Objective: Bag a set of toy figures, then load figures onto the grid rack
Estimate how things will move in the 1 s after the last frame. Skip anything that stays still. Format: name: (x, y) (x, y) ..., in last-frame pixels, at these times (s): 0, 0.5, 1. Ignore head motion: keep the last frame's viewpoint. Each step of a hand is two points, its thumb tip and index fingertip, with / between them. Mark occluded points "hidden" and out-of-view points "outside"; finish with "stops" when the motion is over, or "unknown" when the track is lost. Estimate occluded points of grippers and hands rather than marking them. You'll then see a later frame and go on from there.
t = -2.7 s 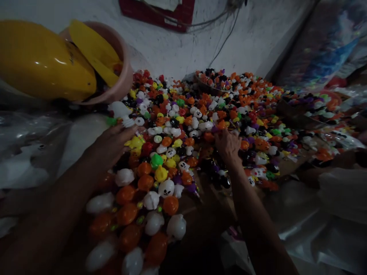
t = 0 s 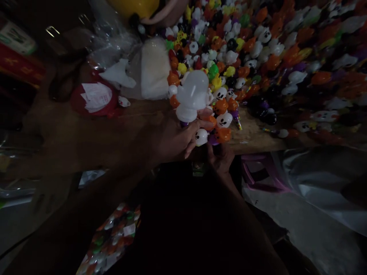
orange pumpkin toy with purple base: (221, 135) (217, 142) (214, 131)
right hand: (207, 142)/(209, 138) (206, 143)/(209, 141) (214, 145)/(214, 139)

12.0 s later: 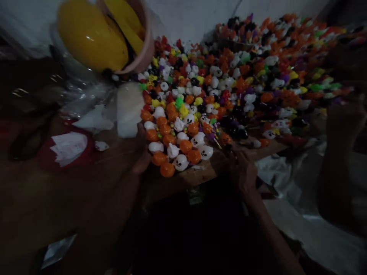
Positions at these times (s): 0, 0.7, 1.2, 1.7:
right hand: (231, 153)/(228, 149) (229, 134)/(216, 120) (211, 92)/(198, 90) (163, 135)/(163, 112)

